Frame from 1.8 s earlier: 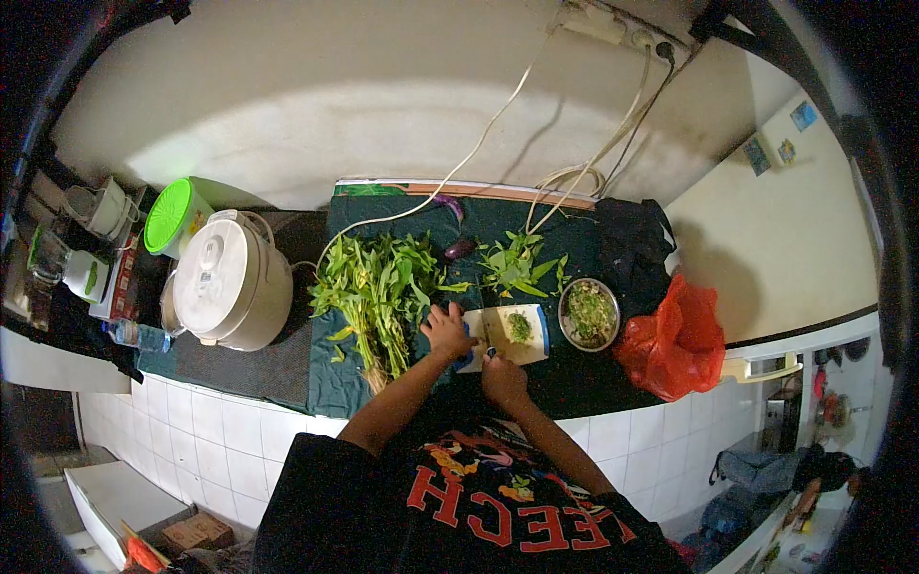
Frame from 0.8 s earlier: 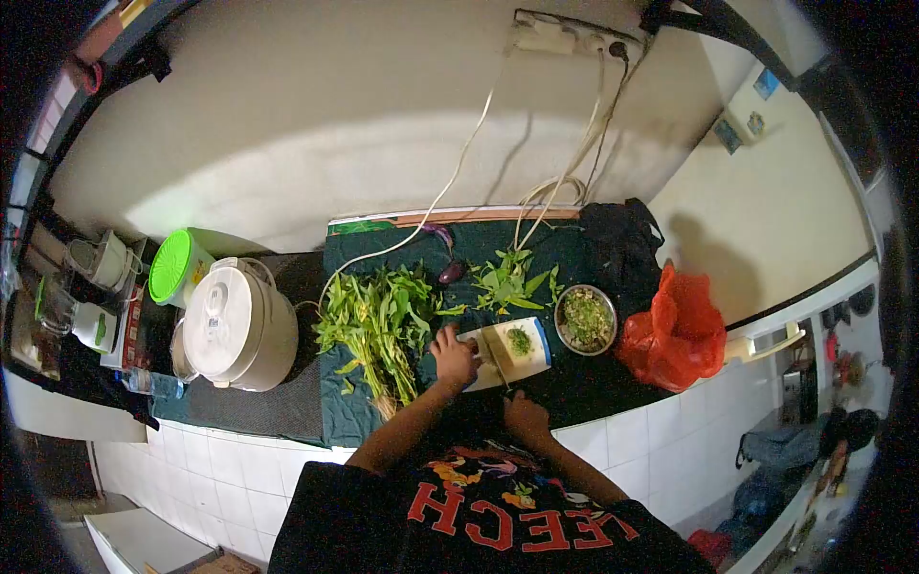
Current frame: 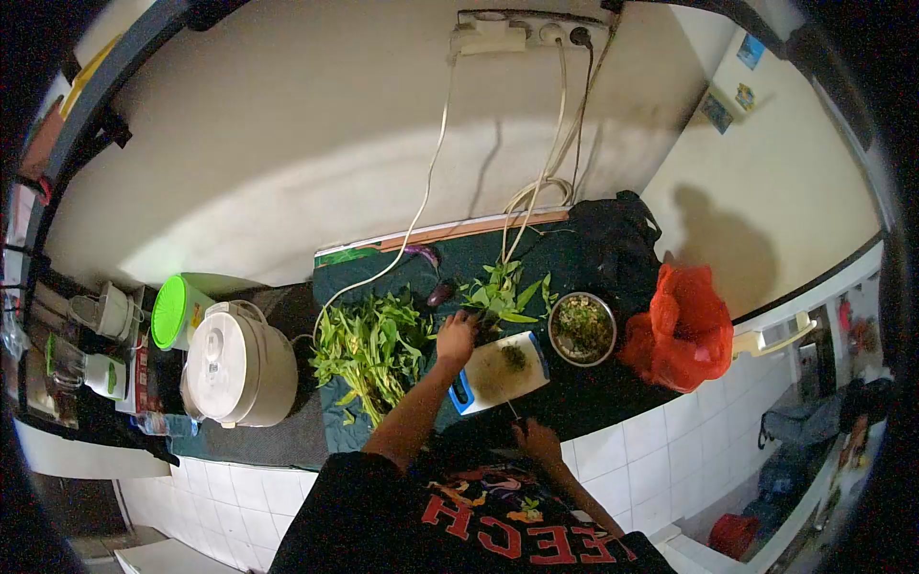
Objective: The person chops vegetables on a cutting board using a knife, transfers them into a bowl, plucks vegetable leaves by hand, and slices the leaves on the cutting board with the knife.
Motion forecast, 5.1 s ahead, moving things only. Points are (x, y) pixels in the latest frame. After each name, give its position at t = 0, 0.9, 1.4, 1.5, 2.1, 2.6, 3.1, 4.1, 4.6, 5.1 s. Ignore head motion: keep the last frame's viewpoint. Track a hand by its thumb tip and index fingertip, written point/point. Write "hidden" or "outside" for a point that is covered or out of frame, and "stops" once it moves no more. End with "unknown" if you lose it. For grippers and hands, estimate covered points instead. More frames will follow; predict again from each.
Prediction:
kitchen knife with black handle: (514, 412) (513, 407) (533, 412) (536, 404) (551, 410) (583, 436) (576, 412) (566, 374) (565, 370) (563, 359)
left hand: (473, 331)/(473, 320) (501, 414)/(529, 400) (480, 399)/(504, 374) (481, 398)/(501, 368) (493, 394)/(514, 361) (505, 355)/(505, 350) (523, 359)/(527, 358) (493, 312)/(492, 305) (497, 312)/(493, 308) (501, 308)/(497, 292)
right hand: (515, 427)/(528, 427) (519, 417)/(533, 412) (544, 443)/(560, 437) (551, 436)/(565, 434) (569, 428)/(559, 448) (595, 462)/(585, 476) (592, 435)/(587, 444) (584, 409)/(592, 395) (577, 401)/(588, 387) (573, 382)/(580, 373)

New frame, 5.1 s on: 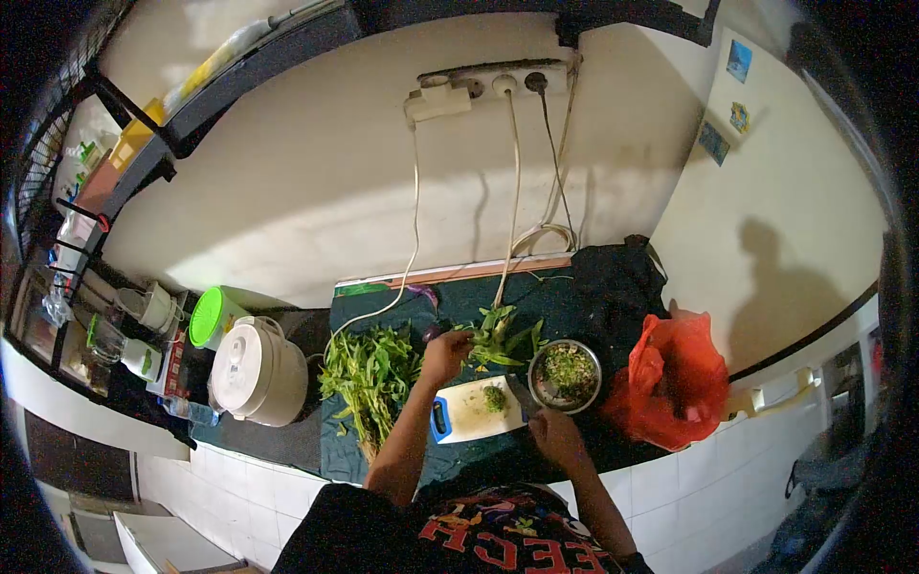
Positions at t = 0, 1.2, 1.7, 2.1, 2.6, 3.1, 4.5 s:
small bundle of green leaves: (471, 346) (479, 395) (496, 401) (492, 405) (489, 412) (490, 410) (498, 430)
left hand: (471, 349)/(470, 334) (474, 389)/(478, 385) (489, 401)/(489, 389) (487, 405)/(490, 397) (481, 398)/(492, 398) (489, 416)/(492, 405) (493, 439)/(491, 429)
right hand: (531, 427)/(543, 420) (486, 407)/(488, 416) (496, 398)/(503, 382) (494, 398)/(493, 386) (501, 416)/(499, 403) (514, 421)/(504, 404) (510, 444)/(516, 433)

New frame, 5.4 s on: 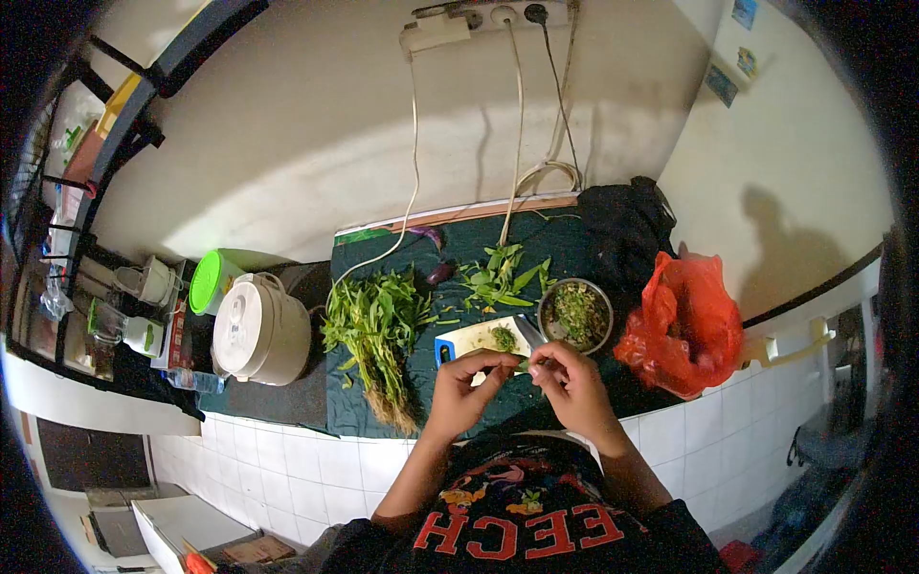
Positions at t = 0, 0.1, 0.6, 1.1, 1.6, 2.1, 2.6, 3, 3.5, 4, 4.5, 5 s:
kitchen knife with black handle: (531, 337) (531, 337) (531, 337) (531, 337) (531, 337) (531, 337) (531, 337) (531, 337) (531, 337) (531, 337) (531, 337) (547, 359)
small bundle of green leaves: (520, 366) (520, 367) (527, 371) (531, 370) (539, 375) (542, 378) (543, 375) (533, 374) (494, 377) (469, 356) (449, 360) (455, 369)
left hand: (505, 369)/(512, 359) (509, 371)/(517, 359) (516, 377)/(519, 363) (522, 370)/(527, 363) (530, 387)/(540, 373) (537, 389)/(534, 374) (534, 387)/(529, 380) (521, 381)/(517, 371) (491, 380)/(491, 371) (467, 358)/(461, 355) (453, 366)/(451, 361) (458, 372)/(456, 372)
right hand: (533, 370)/(538, 360) (535, 371)/(538, 360) (535, 375)/(537, 366) (552, 375)/(549, 372) (551, 386)/(555, 370) (557, 385)/(560, 375) (555, 384)/(563, 378) (544, 372)/(548, 361) (506, 376)/(508, 371) (477, 356)/(476, 353) (458, 359)/(457, 350) (557, 396)/(566, 386)

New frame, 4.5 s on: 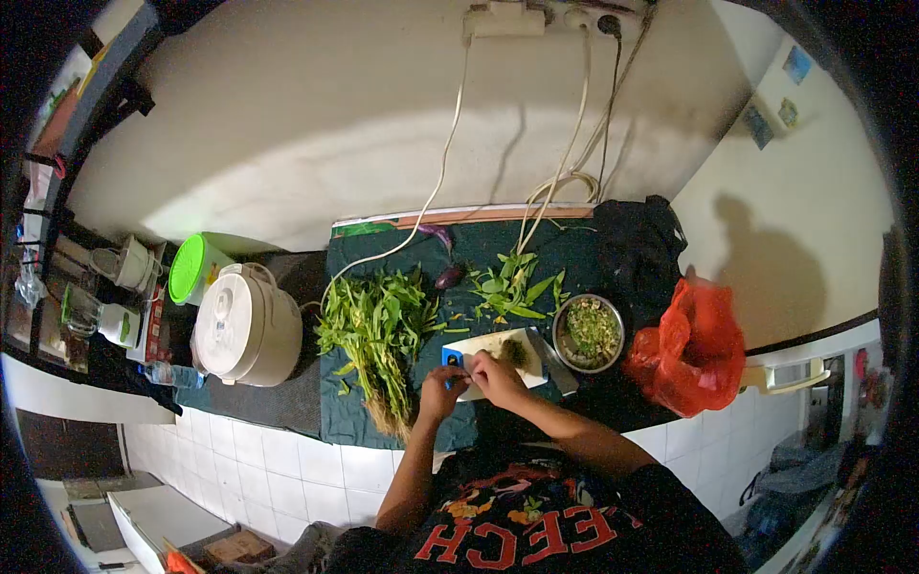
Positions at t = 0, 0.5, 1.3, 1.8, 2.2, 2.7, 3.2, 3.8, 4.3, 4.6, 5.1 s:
kitchen knife with black handle: (556, 369) (564, 377) (500, 410) (521, 390) (501, 398) (519, 391) (514, 398) (514, 386) (509, 384) stops
small bundle of green leaves: (464, 375) (470, 384) (452, 424) (477, 418) (466, 376) (495, 372) stops
left hand: (468, 381)/(465, 375) (474, 388)/(470, 387) (452, 427)/(448, 425) (478, 423)/(475, 417) (467, 381)/(464, 377) (501, 375)/(498, 370) (500, 378)/(497, 371) (495, 389)/(502, 375) (492, 386)/(498, 376) (493, 385)/(500, 374) (493, 380)/(494, 379)
right hand: (475, 375)/(474, 365) (567, 412)/(577, 402) (503, 424)/(514, 411) (529, 412)/(538, 411) (513, 421)/(524, 423) (526, 414)/(535, 416) (521, 423)/(532, 425) (519, 411)/(532, 407) (515, 405)/(527, 404) (514, 411)/(525, 411) (512, 404)/(523, 403)

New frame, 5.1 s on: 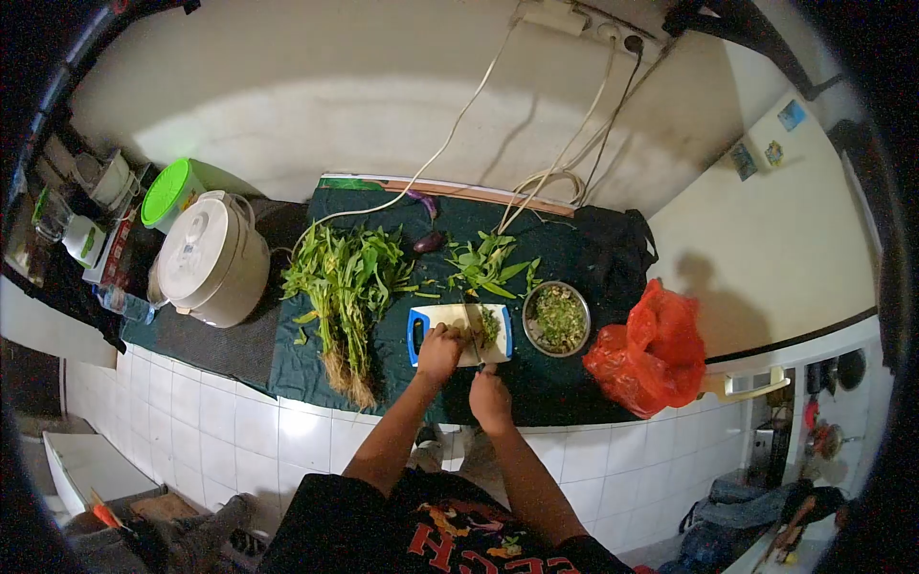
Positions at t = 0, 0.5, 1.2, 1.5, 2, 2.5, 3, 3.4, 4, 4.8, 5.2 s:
kitchen knife with black handle: (475, 344) (475, 345) (469, 343) (469, 351) (466, 341) (466, 339) (465, 349) (463, 350) (463, 342) (472, 358) (462, 359)
right hand: (476, 373)/(488, 374) (476, 374)/(487, 373) (474, 369)/(486, 369) (471, 381)/(481, 381) (470, 371)/(481, 368) (468, 368)/(479, 368) (466, 377)/(477, 377) (466, 376)/(475, 375) (464, 371)/(477, 369) (472, 387)/(482, 393) (459, 392)/(469, 399)

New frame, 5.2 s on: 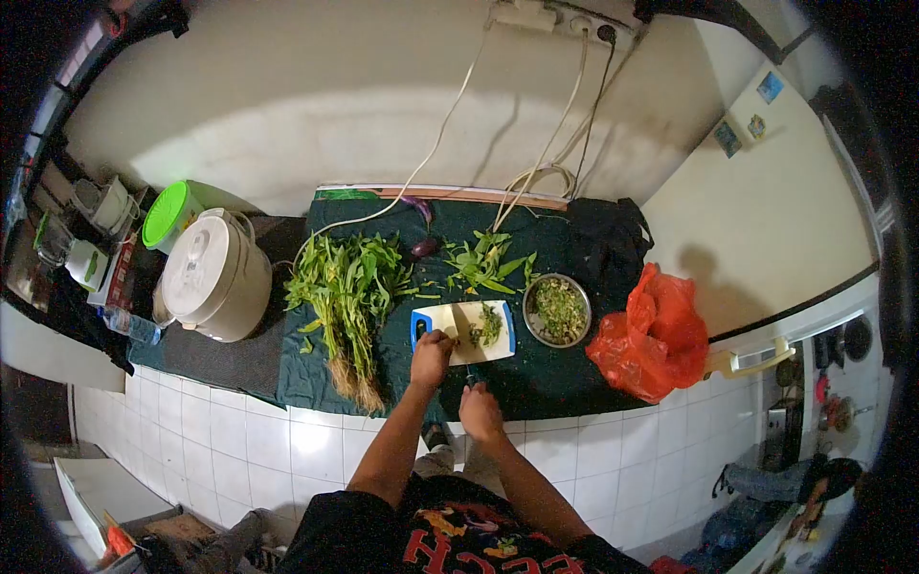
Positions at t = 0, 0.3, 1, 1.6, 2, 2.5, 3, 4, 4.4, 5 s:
kitchen knife with black handle: (465, 356) (464, 343) (462, 351) (459, 352) (456, 352) (454, 353) (451, 338) (446, 353) (444, 350) (508, 357)
small bundle of green leaves: (452, 340) (452, 340) (451, 340) (448, 343) (445, 344) (444, 345) (439, 344) (434, 345) (435, 347) hidden
left hand: (450, 348)/(454, 344) (451, 347)/(453, 342) (447, 347)/(447, 342) (443, 346)/(446, 342) (439, 347)/(441, 342) (441, 350)/(442, 349) (435, 351)/(437, 345) (440, 349)/(423, 339) (441, 350)/(424, 342) (463, 336)/(467, 329)
right hand: (465, 388)/(475, 395) (466, 368)/(475, 372) (462, 374)/(471, 380) (459, 379)/(469, 383) (457, 377)/(468, 384) (454, 375)/(465, 379) (453, 371)/(462, 377) (448, 379)/(456, 386) (449, 381)/(454, 387) (511, 392)/(518, 399)

